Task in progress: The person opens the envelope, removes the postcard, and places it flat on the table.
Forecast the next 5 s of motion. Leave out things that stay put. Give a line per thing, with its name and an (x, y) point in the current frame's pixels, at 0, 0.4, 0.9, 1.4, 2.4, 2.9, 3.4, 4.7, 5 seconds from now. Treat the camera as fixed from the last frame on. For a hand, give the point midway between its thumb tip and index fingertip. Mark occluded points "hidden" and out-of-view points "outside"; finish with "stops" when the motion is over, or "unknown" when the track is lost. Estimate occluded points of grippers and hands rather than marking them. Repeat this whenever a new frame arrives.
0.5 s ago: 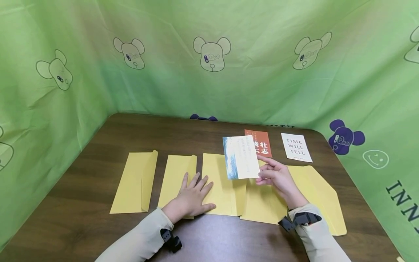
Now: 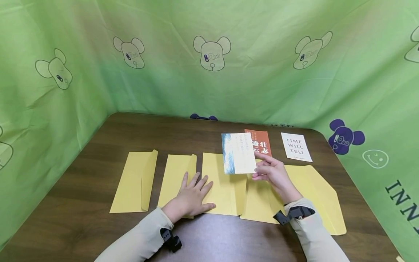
green and white postcard: (238, 153) (238, 151) (235, 145) (232, 140) (229, 133) (228, 134) (228, 136) stops
right hand: (266, 161) (265, 159) (262, 154) (258, 148) (254, 140) (252, 141) (252, 142) stops

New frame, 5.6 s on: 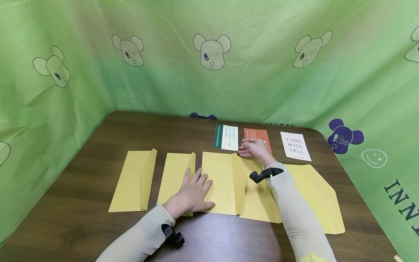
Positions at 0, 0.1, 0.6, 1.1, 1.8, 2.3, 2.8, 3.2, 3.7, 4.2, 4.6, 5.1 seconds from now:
left hand: (224, 192) (224, 192) (225, 190) (213, 182) (183, 180) (180, 188) stops
right hand: (253, 142) (253, 141) (253, 141) (248, 147) (230, 165) (216, 181) (199, 194) (192, 204) (205, 203) (212, 205) (212, 206) (209, 201)

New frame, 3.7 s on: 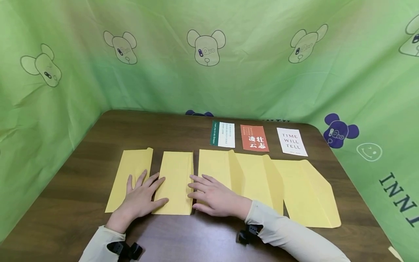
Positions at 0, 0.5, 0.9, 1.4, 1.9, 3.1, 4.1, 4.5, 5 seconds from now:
right hand: (202, 201) (209, 203) (210, 203) (207, 199) (201, 194) (200, 185) (204, 187) (203, 191) (201, 193)

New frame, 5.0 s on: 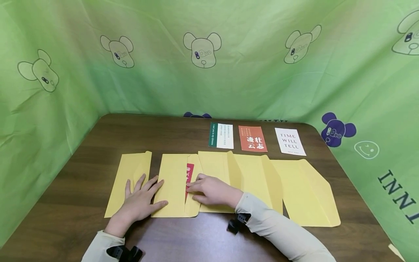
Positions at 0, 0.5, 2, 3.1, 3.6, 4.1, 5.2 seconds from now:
right hand: (200, 194) (201, 191) (208, 161) (203, 172) (202, 174) (203, 173) (206, 175)

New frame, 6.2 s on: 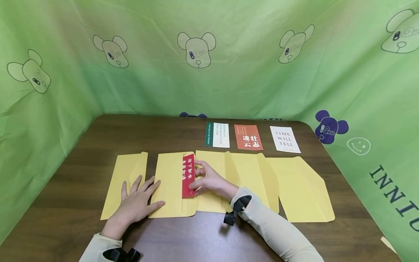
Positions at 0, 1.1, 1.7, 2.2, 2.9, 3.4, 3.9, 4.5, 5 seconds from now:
crimson postcard with white characters: (187, 176) (188, 175) (189, 176) (191, 179) (196, 181) (200, 183) (206, 183) (207, 177) (205, 170)
right hand: (202, 174) (204, 179) (209, 178) (214, 178) (219, 180) (223, 180) (231, 179) (236, 175) (235, 170)

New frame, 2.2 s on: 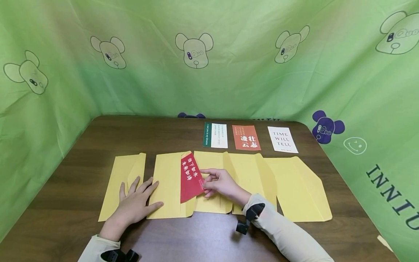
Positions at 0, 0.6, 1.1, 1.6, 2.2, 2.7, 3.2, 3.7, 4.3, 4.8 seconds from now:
crimson postcard with white characters: (190, 179) (194, 182) (198, 183) (204, 183) (205, 178) (203, 171) (201, 160) (200, 157) (199, 152) (196, 147)
right hand: (212, 179) (217, 180) (222, 181) (229, 179) (234, 175) (233, 170) (230, 163) (227, 160) (225, 157) (221, 153)

